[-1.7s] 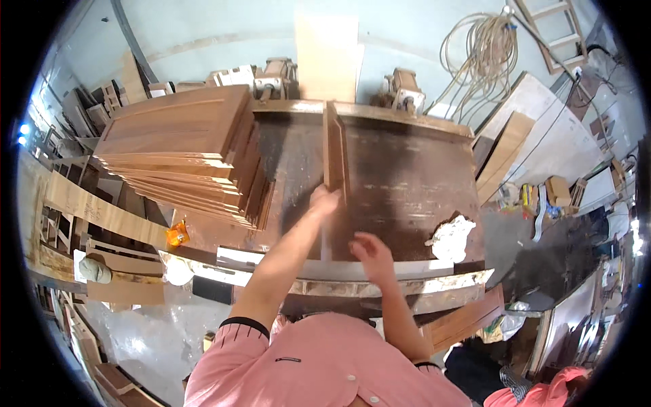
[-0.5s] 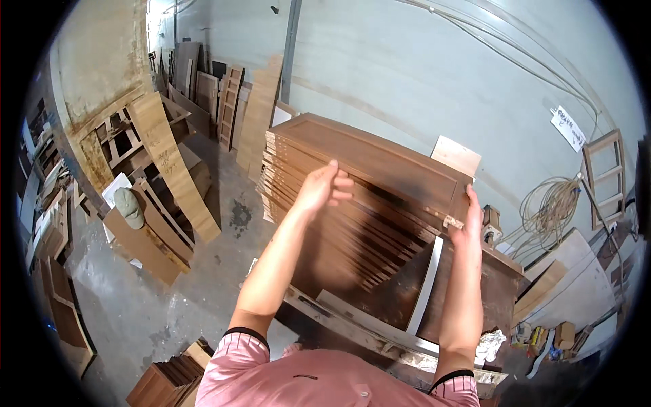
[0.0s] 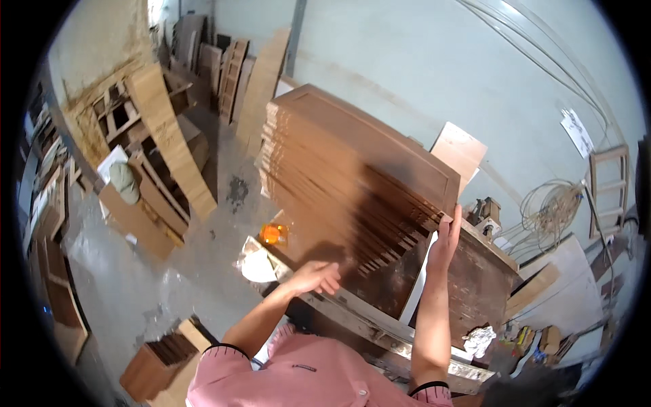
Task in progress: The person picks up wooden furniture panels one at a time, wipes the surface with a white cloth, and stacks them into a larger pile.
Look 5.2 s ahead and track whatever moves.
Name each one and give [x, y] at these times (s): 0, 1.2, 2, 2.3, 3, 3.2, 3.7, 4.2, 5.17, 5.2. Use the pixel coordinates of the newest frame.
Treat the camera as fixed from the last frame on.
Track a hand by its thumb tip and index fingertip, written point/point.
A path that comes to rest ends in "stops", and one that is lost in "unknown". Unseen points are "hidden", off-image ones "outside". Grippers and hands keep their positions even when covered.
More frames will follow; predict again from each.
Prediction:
single brown wooden door panel: [371, 140] [371, 140] [368, 155] [365, 154] [360, 153] [364, 156] [355, 180] [347, 175] [357, 168] [357, 167]
first stack of brown wooden panels: [358, 173] [358, 173] [356, 171] [355, 165] [353, 162] [355, 167] [350, 189] [343, 187] [347, 181] [347, 180]
left hand: [336, 264]/[337, 277] [306, 276]/[312, 280] [262, 121]/[272, 138] [260, 111]/[277, 119] [258, 103]/[274, 113] [271, 106]/[281, 119] [264, 154]/[269, 167] [251, 159]/[262, 164] [261, 151]/[272, 163] [261, 150]/[273, 161]
right hand: [448, 216]/[457, 204] [451, 274]/[452, 267] [452, 247]/[435, 239] [454, 244]/[442, 237] [454, 247]/[441, 237] [446, 248]/[434, 242] [464, 255]/[450, 251] [452, 253]/[440, 248] unknown

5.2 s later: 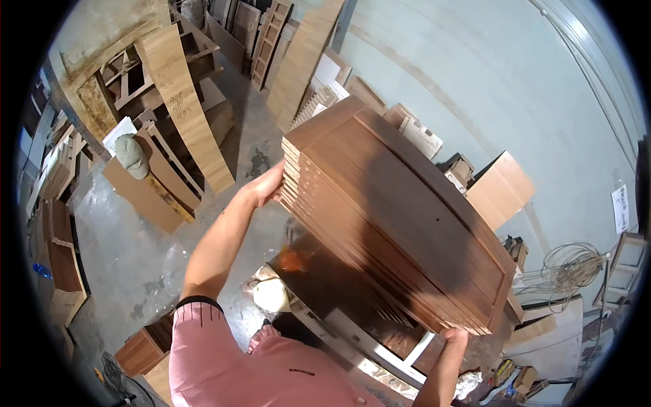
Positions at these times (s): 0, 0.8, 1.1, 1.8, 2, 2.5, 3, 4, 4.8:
single brown wooden door panel: [409, 209] hidden hidden hidden hidden hidden hidden hidden [146, 350]
first stack of brown wooden panels: [394, 222] hidden hidden hidden hidden hidden hidden hidden [153, 353]

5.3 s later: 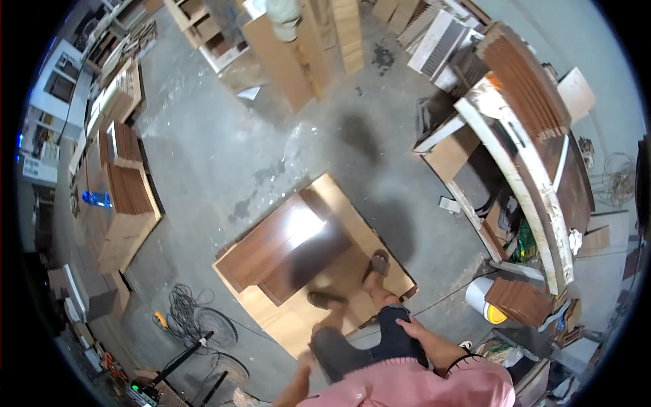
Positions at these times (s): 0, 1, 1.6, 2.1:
left hand: [317, 350]/[317, 351] [375, 131]/[375, 138] [445, 20]/[442, 35] [484, 31]/[485, 42]
right hand: [400, 317]/[403, 316] [485, 207]/[478, 208] [571, 150]/[559, 151] [559, 144]/[550, 142]

